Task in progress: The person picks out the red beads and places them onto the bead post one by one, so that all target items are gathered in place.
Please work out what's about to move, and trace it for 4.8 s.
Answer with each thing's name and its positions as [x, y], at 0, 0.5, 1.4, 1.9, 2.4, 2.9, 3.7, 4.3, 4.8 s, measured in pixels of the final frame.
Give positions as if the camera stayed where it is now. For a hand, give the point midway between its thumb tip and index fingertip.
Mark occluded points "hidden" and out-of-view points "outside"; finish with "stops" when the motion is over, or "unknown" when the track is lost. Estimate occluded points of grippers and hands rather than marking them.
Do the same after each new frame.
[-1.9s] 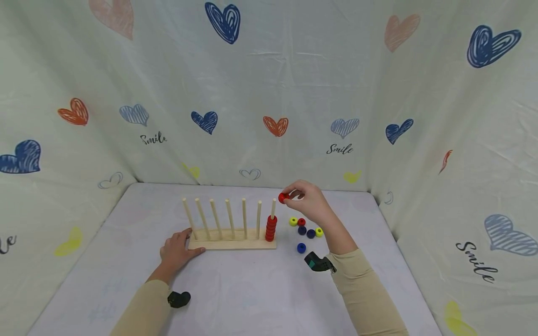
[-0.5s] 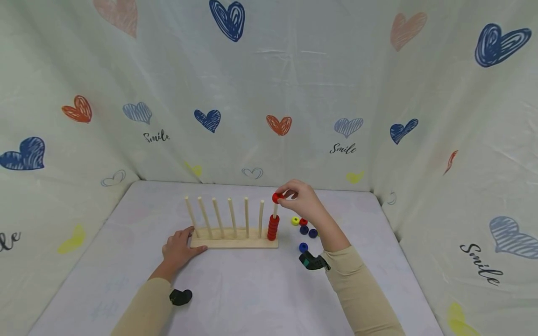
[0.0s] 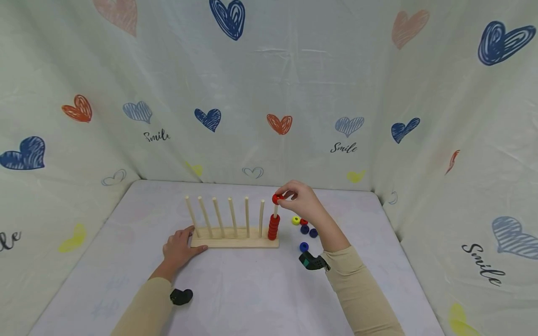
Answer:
red bead: [277, 199] [277, 200] [276, 214] stops
right hand: [274, 199] [274, 200] [277, 202] [284, 207] [289, 211] [292, 215] [298, 221] stops

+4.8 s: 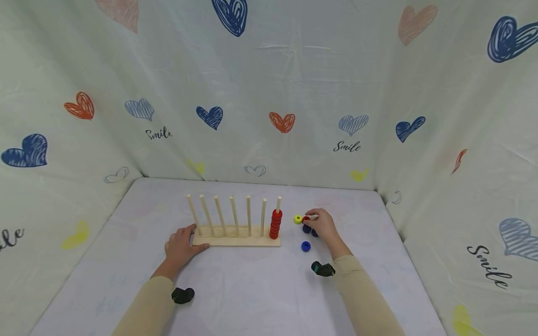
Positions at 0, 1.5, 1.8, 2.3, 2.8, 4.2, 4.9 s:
red bead: [306, 219] [306, 220] [306, 220] [307, 219] [308, 217] [299, 209] [295, 202]
right hand: [303, 221] [302, 222] [303, 222] [303, 222] [304, 219] [295, 209] [291, 202]

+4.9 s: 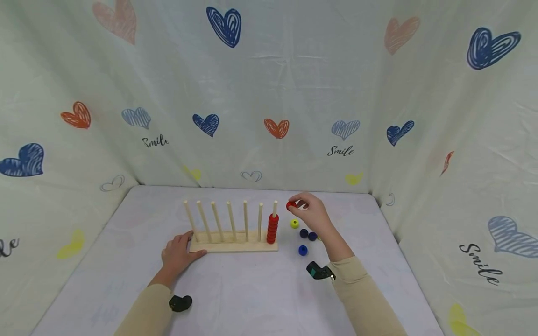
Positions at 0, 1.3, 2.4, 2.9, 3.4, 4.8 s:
red bead: [291, 205] [281, 200] [277, 199] stops
right hand: [287, 206] [276, 199] [271, 199] stops

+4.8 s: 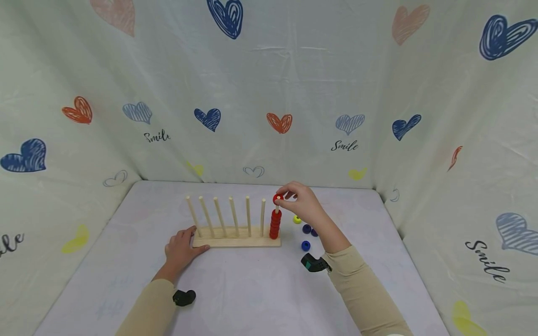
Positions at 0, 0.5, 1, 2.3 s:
left hand: [197, 240] [196, 240] [196, 240] [188, 225]
right hand: [273, 200] [272, 199] [275, 200] [288, 203]

